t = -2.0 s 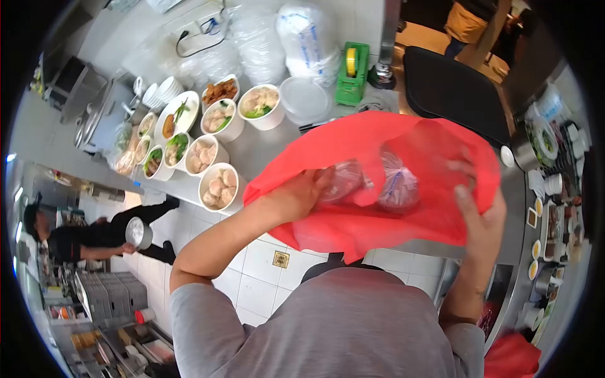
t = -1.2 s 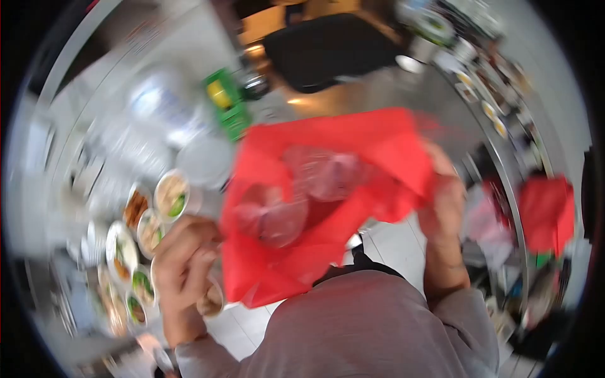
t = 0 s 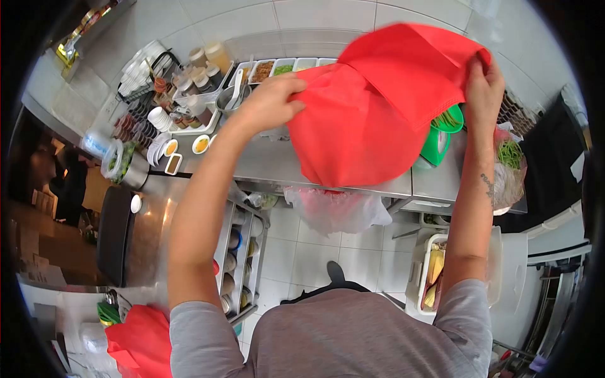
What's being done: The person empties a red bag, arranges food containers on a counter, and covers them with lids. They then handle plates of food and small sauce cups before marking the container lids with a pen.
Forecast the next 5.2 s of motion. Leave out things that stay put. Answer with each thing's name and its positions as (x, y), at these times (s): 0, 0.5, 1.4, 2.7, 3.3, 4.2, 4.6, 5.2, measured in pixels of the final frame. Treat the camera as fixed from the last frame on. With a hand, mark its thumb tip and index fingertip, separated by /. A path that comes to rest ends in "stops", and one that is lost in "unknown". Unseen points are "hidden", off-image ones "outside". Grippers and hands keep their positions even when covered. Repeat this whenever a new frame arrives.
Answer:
red tote bag: (140, 342) (140, 342) (140, 342) (140, 342) (140, 342) (133, 340) (129, 328) (132, 337)
red tote bag: (373, 109) (335, 113) (349, 130) (343, 120) outside stops
left hand: (300, 108)/(303, 96) (245, 118)/(252, 108) (293, 152)/(287, 136) (270, 69)/(261, 46) (213, 228)/(195, 214) (151, 370)/(147, 361) outside outside
right hand: (472, 51)/(467, 45) (446, 45)/(432, 36) (362, 198)/(358, 181) (350, 185)/(355, 164) (339, 136)/(351, 104) outside/(144, 371) (143, 361)/(142, 361) (128, 365)/(124, 363)

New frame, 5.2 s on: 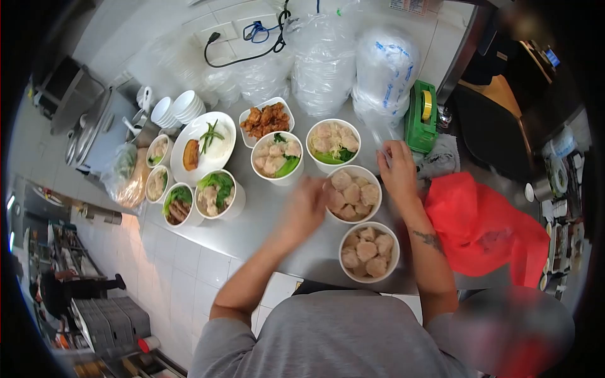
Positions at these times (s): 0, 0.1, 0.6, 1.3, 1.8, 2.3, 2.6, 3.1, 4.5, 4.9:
paper tub of meatballs: (353, 195) (353, 195) (342, 192) (402, 188) stops
paper tub of wontons and greens: (277, 156) (277, 156) (277, 156) (277, 156) (277, 156) (283, 192) (288, 199) (291, 201) (305, 230) (305, 230)
paper tub of wonton noodles: (334, 143) (334, 143) (334, 143) (334, 143) (334, 143) (334, 143) (334, 143) (334, 143) (311, 157) (302, 162)
clear plastic lid: hidden hidden hidden hidden hidden (257, 82) (244, 131) (292, 199) (305, 230) (305, 230)
clear plastic lid: hidden hidden hidden hidden hidden hidden hidden hidden (263, 78) (306, 163)
left hand: (325, 191)/(327, 183) (301, 133)/(303, 131) (255, 15)/(255, 19) (265, 79)/(257, 72) (264, 82)/(262, 76) (260, 73)/(256, 73) (241, 143)/(244, 134) (273, 189)/(276, 173) (256, 68)/(255, 65) (284, 187)/(293, 183)
right hand: (380, 156)/(386, 148) (375, 150)/(378, 142) (336, 168)/(334, 157) (314, 239)/(309, 219) (315, 215)/(315, 206) (306, 193)/(306, 178) (319, 179)/(318, 178) (306, 176)/(305, 171) (336, 163)/(337, 147) (335, 143)/(335, 142)

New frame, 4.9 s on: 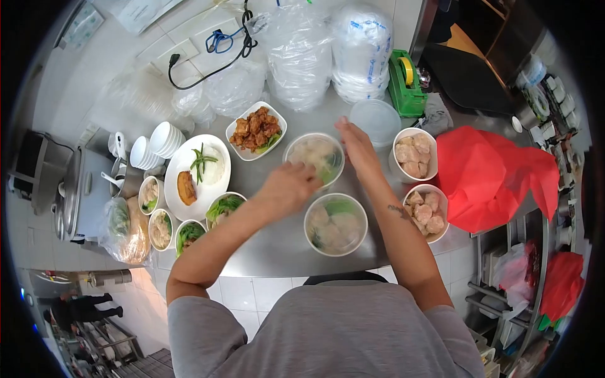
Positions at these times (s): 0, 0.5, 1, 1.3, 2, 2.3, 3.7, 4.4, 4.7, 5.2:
paper tub of wonton noodles: (315, 159) (312, 161) (318, 147) (315, 139) stops
paper tub of wontons, beef and greens: (225, 210) (225, 210) (225, 210) (225, 210) (225, 210) (246, 222) (269, 221) (289, 186) (288, 192) (288, 192)
clear plastic lid: (315, 159) (312, 159) (318, 145) (314, 137) stops
clear plastic lid: hidden hidden hidden (238, 92) (182, 158) (246, 218) (269, 220) (285, 186) (283, 191) (283, 191)
clear plastic lid: hidden hidden hidden hidden hidden hidden (227, 90) (177, 113) (189, 243) (186, 246)
left hand: (304, 189)/(313, 182) (292, 155)/(292, 144) (276, 120)/(278, 115) (229, 89)/(231, 84) (184, 160)/(182, 152) (249, 255)/(247, 249) (211, 91)/(216, 82) (162, 118)/(159, 115) (196, 272)/(194, 267) (163, 260)/(164, 260)
right hand: (339, 130)/(337, 129) (321, 135)/(315, 134) (339, 128)/(337, 120) (304, 194)/(301, 169) (255, 207)/(252, 192) (266, 213)/(257, 206) (239, 249)/(231, 225) (249, 201)/(245, 184) (186, 217)/(190, 213) (176, 229)/(184, 225)

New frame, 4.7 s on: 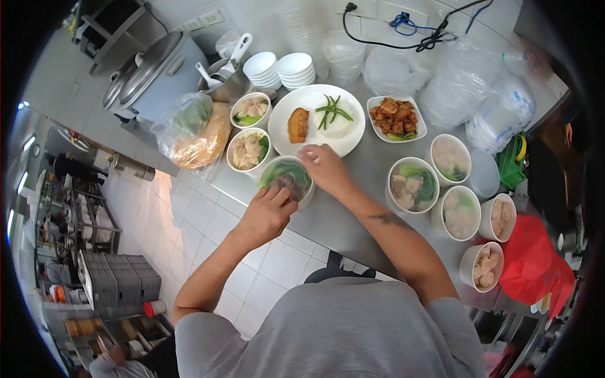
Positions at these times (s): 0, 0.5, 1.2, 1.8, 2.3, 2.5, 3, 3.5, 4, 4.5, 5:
paper tub of beef and greens: (286, 181) (280, 185) (319, 216) (343, 213) (346, 219) stops
white plate with rice, pork and green beans: (317, 121) (317, 121) (317, 121) (317, 121) (319, 124) (322, 124) (338, 110) (531, 265) hidden (549, 335) (550, 309)
square dish of fried chicken: (395, 118) (395, 118) (395, 118) (395, 118) (395, 116) (394, 117) (460, 119) hidden hidden hidden (538, 349)
clear plastic lid: (285, 180) (273, 182) (319, 215) (344, 213) (348, 218) stops
left hand: (286, 214)/(291, 208) (240, 181)/(240, 182) (292, 208)/(297, 191) (327, 209)/(321, 195) (305, 159)/(314, 154) (307, 160)/(317, 154) (302, 163)/(317, 147) (489, 329)/(498, 306) unknown
right hand: (306, 154)/(307, 151) (284, 159)/(292, 159) (332, 190)/(322, 181) (364, 211)/(372, 193) (405, 132)/(410, 131) (398, 134)/(402, 131) (472, 144)/(469, 135) unknown

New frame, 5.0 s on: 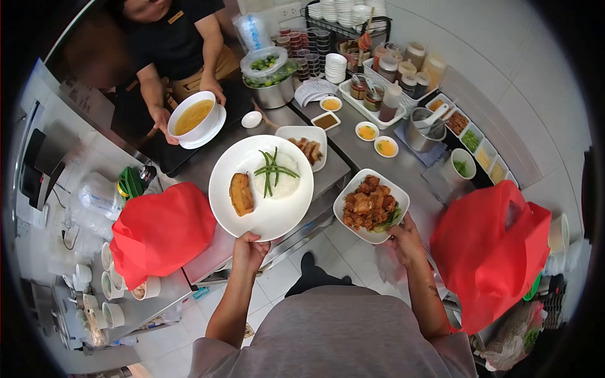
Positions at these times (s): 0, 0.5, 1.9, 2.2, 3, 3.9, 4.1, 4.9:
white plate with rice, pork and green beans: (261, 187) (224, 168) (218, 153) stops
square dish of fried chicken: (372, 205) (307, 196) (260, 189) (280, 166) (279, 129) stops
square dish of sliced meat: (304, 148) (304, 148) (288, 138) (225, 130) (181, 146) (183, 132) stops
dark sauce bottle: (409, 85) (409, 85) (409, 85) (409, 85) (404, 71) (217, 92) (205, 148) (213, 159)
left hand: (256, 233)/(261, 224) (223, 204)/(231, 197) (261, 133)/(263, 130) (200, 136)/(198, 135) (171, 151)/(166, 158) (233, 103)/(214, 91) (211, 162)/(196, 152) (216, 173)/(202, 163)
right hand: (389, 230)/(393, 207) (333, 216)/(332, 193) (283, 193)/(278, 182) (303, 172)/(299, 162) (402, 80)/(419, 73) (224, 78)/(226, 65) (276, 109)/(284, 105) (309, 129)/(312, 111)

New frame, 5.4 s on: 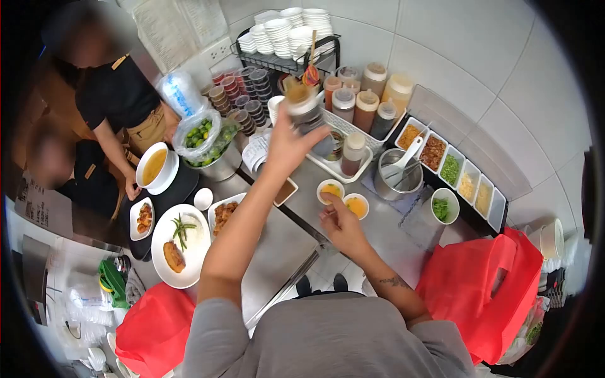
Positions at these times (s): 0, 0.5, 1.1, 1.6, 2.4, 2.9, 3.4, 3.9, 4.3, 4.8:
paper tub of beef and greens: outside outside outside outside outside outside outside (114, 364) stops
square dish of fried chicken: (225, 215) (225, 215) (225, 215) (220, 239) (211, 266) (211, 266) hidden hidden hidden hidden
dark sauce bottle: (306, 115) (371, 107) (375, 119) (375, 119) hidden hidden hidden hidden hidden hidden
clear plastic lid: outside outside outside outside outside outside outside (114, 363) stops
left hand: (329, 132)/(299, 96) (372, 127)/(366, 98) (326, 157)/(317, 155) (207, 274)/(211, 271) outside outside outside outside (105, 372)/(106, 371) (91, 324)/(88, 319)
right hand: (325, 216)/(323, 195) (361, 235)/(358, 225) (349, 255)/(345, 244) (243, 242)/(246, 237) outside outside outside (110, 370)/(108, 366) (80, 340)/(79, 336) (120, 376)/(116, 374)

